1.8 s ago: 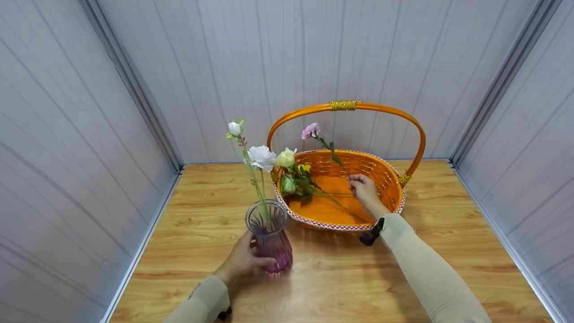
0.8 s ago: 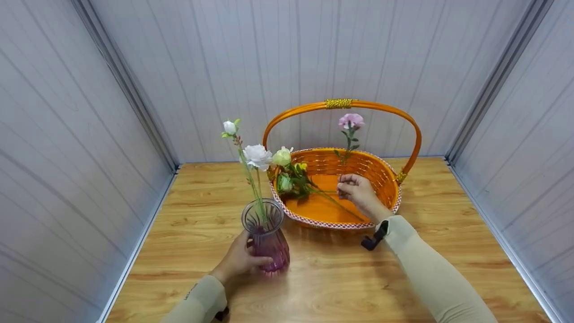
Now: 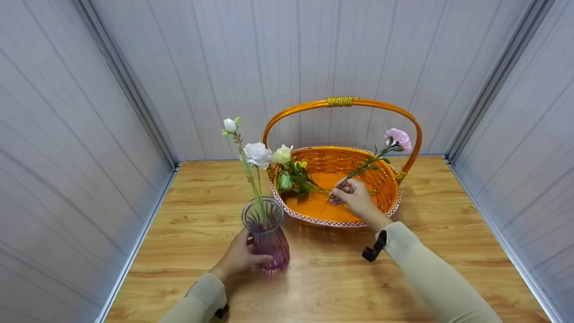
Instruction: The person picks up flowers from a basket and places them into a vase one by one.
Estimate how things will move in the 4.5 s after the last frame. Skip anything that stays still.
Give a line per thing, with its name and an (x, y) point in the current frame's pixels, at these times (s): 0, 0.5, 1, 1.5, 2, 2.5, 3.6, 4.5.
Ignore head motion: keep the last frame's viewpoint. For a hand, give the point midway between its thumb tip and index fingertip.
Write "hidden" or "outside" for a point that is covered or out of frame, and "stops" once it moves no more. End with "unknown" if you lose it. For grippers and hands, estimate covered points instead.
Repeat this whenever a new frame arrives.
pink carnation: (397, 140) (396, 136) (391, 129) (385, 117) (370, 114) (334, 114) (234, 124) (255, 128)
right hand: (330, 188) (326, 189) (319, 186) (309, 180) (294, 179) (278, 193) (259, 203) (267, 200)

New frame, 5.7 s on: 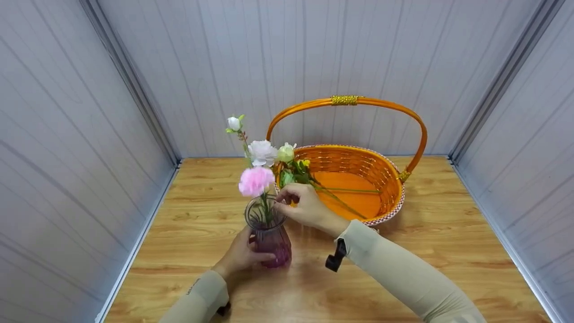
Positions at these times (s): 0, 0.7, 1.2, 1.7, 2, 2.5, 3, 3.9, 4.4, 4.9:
pink carnation: (257, 182) (260, 199) stops
right hand: (273, 203) (296, 194) (314, 190) (325, 189) (331, 190) (341, 192) (342, 191) (332, 195) stops

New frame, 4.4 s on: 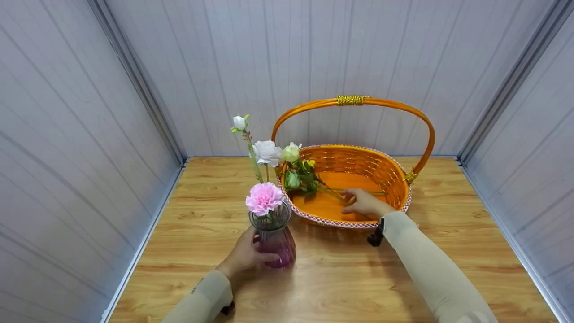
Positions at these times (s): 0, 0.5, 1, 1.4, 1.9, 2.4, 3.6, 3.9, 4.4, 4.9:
open cream rose with green leaves: (291, 153) (295, 150) (296, 148) (302, 135) (306, 125) (313, 122) (350, 103) (372, 123) (398, 138) (420, 140)
right hand: (337, 201) (338, 199) (342, 192) (346, 185) (349, 180) (352, 180) (342, 183) (340, 189) (336, 197) (337, 198)

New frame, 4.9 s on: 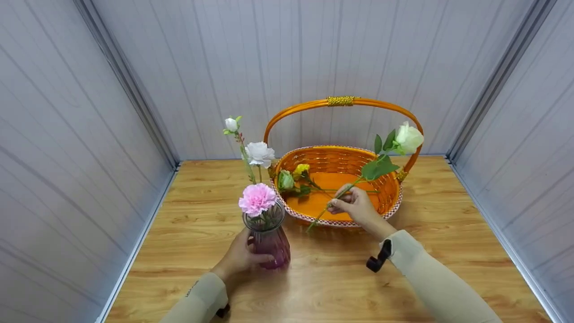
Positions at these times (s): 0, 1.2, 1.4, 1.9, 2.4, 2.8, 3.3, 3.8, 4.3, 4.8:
open cream rose with green leaves: (408, 138) (432, 130) (432, 128) (413, 124) (376, 115) (347, 106) (327, 109) (306, 107) (278, 125) (293, 123)
right hand: (330, 198) (326, 185) (324, 183) (308, 183) (293, 187) (288, 184) (280, 184) (277, 184) (272, 200) (271, 192)

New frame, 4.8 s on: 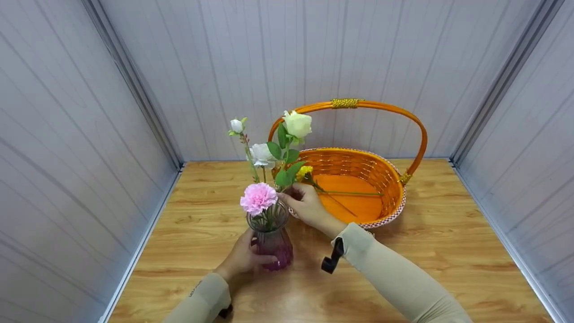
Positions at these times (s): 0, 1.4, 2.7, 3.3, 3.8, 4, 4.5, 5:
open cream rose with green leaves: (297, 125) (277, 124) stops
right hand: (275, 194) (285, 193) (327, 191) (338, 189) (334, 194) (335, 196) (335, 200) (336, 204)

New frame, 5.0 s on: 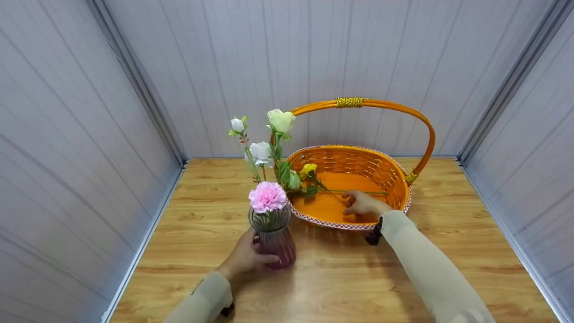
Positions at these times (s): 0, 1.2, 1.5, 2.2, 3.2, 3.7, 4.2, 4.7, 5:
yellow carnation: (309, 169) (307, 169) (309, 166) (303, 172) (308, 158) (310, 158) (319, 145) (325, 144) (319, 142)
right hand: (339, 203) (342, 212) (346, 205) (342, 194) (351, 187) (351, 186) (353, 185) (346, 186) (342, 190)

